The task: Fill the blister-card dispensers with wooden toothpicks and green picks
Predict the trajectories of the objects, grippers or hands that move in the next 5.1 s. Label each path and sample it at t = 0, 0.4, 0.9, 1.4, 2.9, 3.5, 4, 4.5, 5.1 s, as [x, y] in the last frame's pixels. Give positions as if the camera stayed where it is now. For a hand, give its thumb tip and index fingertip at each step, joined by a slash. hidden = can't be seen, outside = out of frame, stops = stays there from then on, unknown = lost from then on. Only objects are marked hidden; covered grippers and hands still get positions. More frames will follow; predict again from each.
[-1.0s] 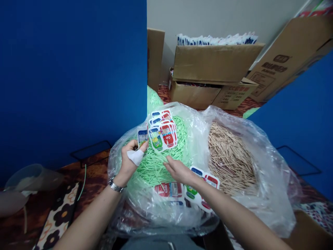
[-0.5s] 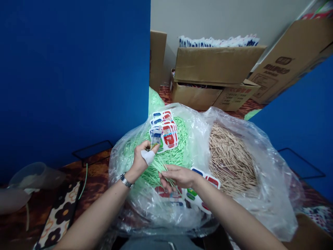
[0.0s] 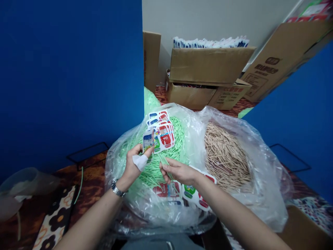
soda-print plastic pouch: [149, 143] [157, 157] [159, 159] [164, 159] [158, 144] stops
soda-print plastic pouch: [199, 189] [199, 189] [199, 189] [199, 189] [199, 186] [193, 186] [185, 184] [182, 180] [183, 181]
bunch of green picks: [166, 169] [188, 136] [177, 144] hidden hidden hidden hidden hidden hidden
left hand: [153, 149]/[148, 154] [159, 163]/[152, 168] [161, 166]/[156, 170] [161, 165]/[159, 164] [167, 165]/[166, 157] [193, 197]/[187, 166] [194, 192]/[190, 192] [194, 188]/[189, 188] [198, 189]/[192, 188]
right hand: [162, 166]/[161, 169] [185, 137]/[179, 138] [172, 146]/[163, 145] [176, 145]/[175, 144] [205, 172]/[206, 173] [200, 178]/[202, 183] [193, 178]/[195, 181] [212, 166]/[207, 161] [226, 159]/[221, 158]

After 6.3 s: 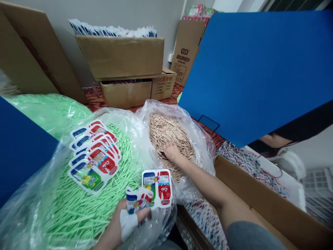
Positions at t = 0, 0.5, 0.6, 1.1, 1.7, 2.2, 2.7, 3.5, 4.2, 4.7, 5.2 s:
soda-print plastic pouch: [139, 201] [138, 203] [137, 204] [128, 193] [148, 159] [161, 146] [154, 147] [135, 190] [136, 190] [133, 191] [126, 192]
bunch of tan wooden toothpicks: [162, 149] [164, 151] [163, 150] [171, 153] [173, 150] [173, 158] [172, 153] [170, 146] [154, 159] [146, 169] hidden
left hand: [148, 207]/[148, 208] [147, 211]/[147, 212] [147, 211]/[145, 213] [142, 195]/[142, 189] [159, 160]/[157, 157] [172, 147]/[172, 142] [165, 148]/[164, 144] [149, 191]/[149, 187] [143, 193]/[139, 196] [138, 191]/[133, 199] [134, 194]/[131, 189]
right hand: [167, 149]/[166, 149] [165, 151]/[164, 150] [165, 151]/[164, 150] [171, 156]/[174, 156] [171, 150]/[173, 154] [171, 163]/[167, 159] [169, 149]/[170, 152] [169, 146]/[167, 147] [148, 164]/[144, 164] [140, 174]/[133, 173] [134, 180]/[125, 167]

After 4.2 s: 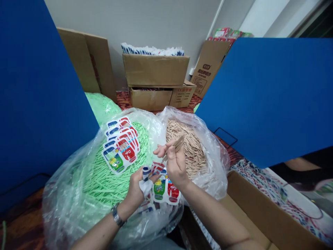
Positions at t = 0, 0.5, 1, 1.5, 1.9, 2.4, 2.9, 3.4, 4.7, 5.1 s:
soda-print plastic pouch: [153, 174] [151, 173] [146, 173] [133, 163] [115, 160] [114, 160] [115, 161] [113, 160] [118, 162] [117, 160]
bunch of tan wooden toothpicks: [176, 145] [167, 154] hidden hidden hidden hidden hidden hidden hidden hidden
left hand: [159, 177]/[155, 179] [155, 174]/[151, 180] [152, 175]/[150, 172] [134, 169]/[131, 173] [118, 168]/[109, 173] [116, 168]/[107, 175] [117, 169]/[108, 176] [115, 169]/[105, 177] [121, 170]/[111, 177] [119, 168]/[111, 175]
right hand: [171, 148]/[167, 148] [162, 157]/[156, 155] [155, 162]/[150, 150] [132, 166]/[138, 160] [134, 170]/[132, 165] [143, 179]/[140, 178] [135, 171]/[130, 167] [132, 169]/[130, 168] [144, 171]/[144, 171] [145, 169]/[141, 168]

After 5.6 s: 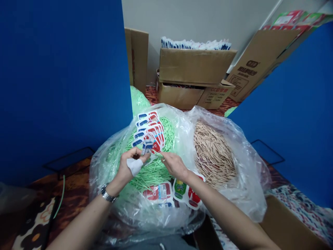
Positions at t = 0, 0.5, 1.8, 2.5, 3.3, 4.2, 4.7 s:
soda-print plastic pouch: [148, 148] [148, 147] [157, 148] [158, 155] [162, 160] [160, 160] [148, 153]
bunch of green picks: [159, 155] [164, 157] [176, 166] [190, 161] [176, 152] hidden hidden
left hand: [149, 155]/[142, 160] [150, 153]/[142, 159] [159, 155]/[151, 160] [159, 162]/[152, 166] [163, 170]/[159, 175] [159, 169]/[158, 163] unknown
right hand: [164, 160]/[159, 158] [161, 157]/[162, 160] [175, 174]/[176, 175] [186, 159]/[183, 161] [174, 155]/[167, 150] [174, 150]/[174, 150] [154, 140]/[155, 141]

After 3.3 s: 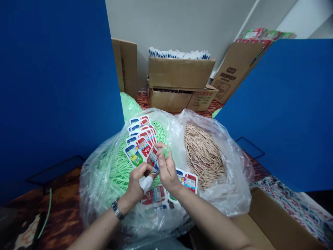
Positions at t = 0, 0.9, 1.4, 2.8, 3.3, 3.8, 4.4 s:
soda-print plastic pouch: [153, 162] [152, 163] [140, 157] [144, 149] [144, 149] [146, 141] [146, 140]
stack of filled soda-print pouches: [140, 140] [140, 140] [140, 140] [141, 139] [140, 138] [141, 133] [141, 133]
left hand: [155, 172]/[151, 177] [151, 172]/[150, 166] unknown
right hand: [163, 155]/[157, 152] [164, 152]/[165, 152] [146, 143]/[147, 144] [144, 131]/[147, 127] [143, 130]/[146, 127] unknown

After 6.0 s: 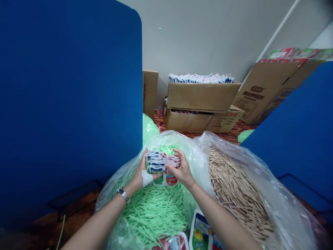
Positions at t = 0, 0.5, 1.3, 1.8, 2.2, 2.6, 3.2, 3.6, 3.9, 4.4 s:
stack of filled soda-print pouches: [163, 165] [167, 175] [225, 249] outside outside outside outside outside outside outside
left hand: [159, 174]/[149, 151] [165, 180]/[163, 167] outside/[212, 224] outside/[207, 227] outside/[206, 225] outside/[209, 231] outside/[211, 232] outside/[212, 236] outside/[212, 232] outside/[212, 232]
right hand: [167, 164]/[173, 149] [171, 187]/[180, 160] outside/[232, 232] outside/[238, 229] outside outside outside outside outside outside

